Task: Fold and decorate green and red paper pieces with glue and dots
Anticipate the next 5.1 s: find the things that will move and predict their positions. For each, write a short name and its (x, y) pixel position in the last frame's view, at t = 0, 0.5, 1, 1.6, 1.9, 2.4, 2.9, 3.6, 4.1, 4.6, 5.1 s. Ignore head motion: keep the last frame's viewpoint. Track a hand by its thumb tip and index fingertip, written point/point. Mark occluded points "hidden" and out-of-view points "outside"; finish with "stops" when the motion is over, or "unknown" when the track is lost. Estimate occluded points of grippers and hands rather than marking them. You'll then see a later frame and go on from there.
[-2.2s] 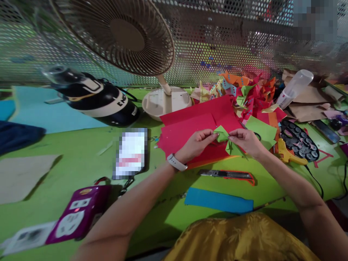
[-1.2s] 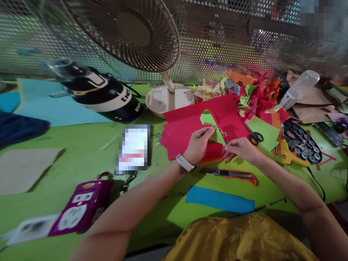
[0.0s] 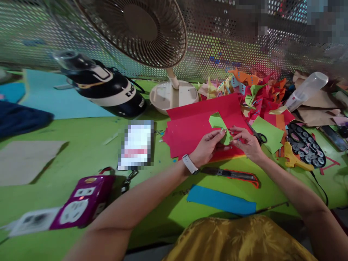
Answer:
folded light green paper piece: (221, 127) (222, 127) (222, 132) (222, 133) (222, 133) (222, 133) (222, 134) (222, 134) (219, 134) (217, 133) (215, 132)
left hand: (228, 132)/(227, 135) (230, 138)/(230, 138) (230, 140)/(226, 142) (234, 143)/(233, 141) (234, 143)/(233, 142) (230, 142)/(230, 143) (229, 142)/(230, 142) (230, 142)/(229, 144) (232, 140)/(232, 139) (230, 136)/(228, 141) (227, 134)/(227, 137)
right hand: (230, 142)/(231, 142) (229, 139)/(233, 143) (230, 139)/(232, 144) (230, 139)/(234, 144) (230, 140)/(234, 144) (230, 141)/(233, 144) (231, 140)/(234, 145) (230, 140)/(234, 146) (228, 142)/(232, 147) (228, 143)/(230, 146) (232, 139)/(233, 136)

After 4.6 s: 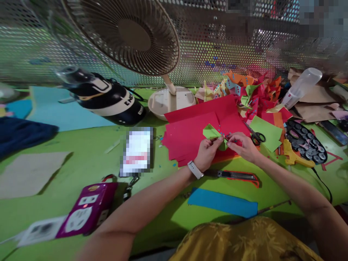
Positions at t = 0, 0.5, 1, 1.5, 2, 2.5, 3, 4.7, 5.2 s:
folded light green paper piece: (214, 135) (212, 133) (212, 133) (212, 132) (212, 133) (212, 133) (213, 133) (221, 148) (219, 146)
left hand: (227, 137)/(226, 142) (224, 134)/(224, 138) (223, 135)/(225, 134) (224, 136)/(223, 135) (224, 133)/(223, 134) (224, 134)/(221, 134) (224, 133)/(221, 135) (229, 146)/(230, 137) (227, 143)/(226, 141)
right hand: (227, 144)/(229, 147) (229, 139)/(230, 136) (224, 144)/(226, 144) (224, 144)/(226, 144) (225, 144)/(225, 145) (225, 143)/(228, 148) (223, 143)/(231, 149) (233, 138)/(230, 140) (233, 138)/(230, 140)

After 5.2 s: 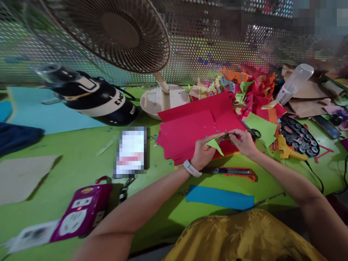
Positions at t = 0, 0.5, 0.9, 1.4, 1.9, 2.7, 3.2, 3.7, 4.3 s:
folded light green paper piece: (215, 144) (216, 145) (211, 131) (215, 140) (226, 141) (226, 136) (230, 138) (233, 134) (223, 119)
left hand: (222, 140)/(222, 138) (223, 141)/(225, 138) (222, 135)/(221, 135) (223, 142)/(219, 126) (221, 140)/(223, 143) (222, 139)/(222, 123) (212, 126)/(215, 119) (219, 138)/(218, 138) (213, 135)/(214, 136)
right hand: (229, 135)/(226, 137) (229, 136)/(226, 138) (232, 129)/(231, 133) (230, 133)/(228, 133) (234, 127)/(230, 126) (231, 129)/(226, 126) (231, 139)/(234, 141) (254, 132)/(252, 129) (291, 156)/(288, 145)

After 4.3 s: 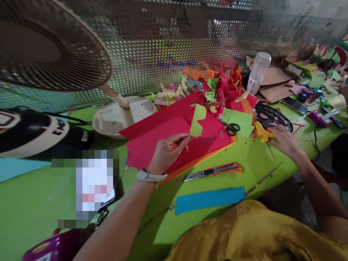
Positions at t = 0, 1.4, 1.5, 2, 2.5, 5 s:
folded light green paper piece: (197, 120) (199, 139) (199, 138) (205, 136) (201, 133) hidden
yellow hot glue gun: (263, 133) (289, 106) (279, 103) (226, 114) (215, 129) hidden
left hand: (190, 139)/(192, 139) (189, 139)/(186, 147) (189, 139)/(185, 147) (197, 147)/(195, 145) (199, 141)/(200, 147) (230, 123)/(234, 118)
right hand: (272, 139)/(267, 129) (280, 117)/(280, 114) (273, 116)/(272, 113) (223, 125)/(223, 123) (217, 137)/(218, 130) unknown

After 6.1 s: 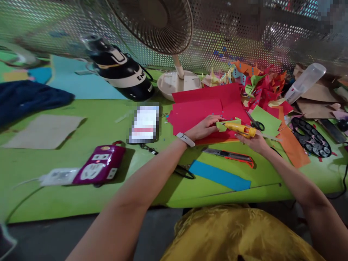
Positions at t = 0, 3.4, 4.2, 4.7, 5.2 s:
yellow hot glue gun: (241, 129) hidden (302, 128) (312, 144) (312, 147)
left hand: (220, 129)/(225, 126) (222, 129)/(225, 129) (217, 132)/(220, 124) (215, 131)/(215, 131) (213, 131)/(214, 131)

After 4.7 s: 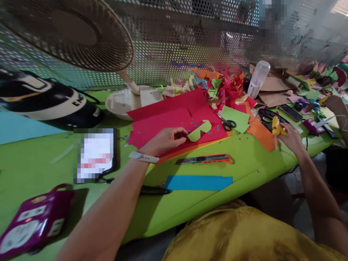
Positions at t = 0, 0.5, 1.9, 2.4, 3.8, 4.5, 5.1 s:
folded light green paper piece: (200, 130) (200, 136) (177, 115) (180, 116) (184, 120) stops
metal tweezers: hidden hidden hidden (235, 126) (221, 122) (218, 123) (219, 124)
left hand: (187, 139)/(188, 139) (184, 140)/(186, 139) (169, 129)/(168, 128) (170, 130)/(171, 129) (173, 133)/(174, 132) stops
right hand: (278, 133)/(278, 125) (274, 130)/(273, 124) (241, 133)/(239, 133) (238, 113)/(240, 113) (213, 121)/(215, 123) stops

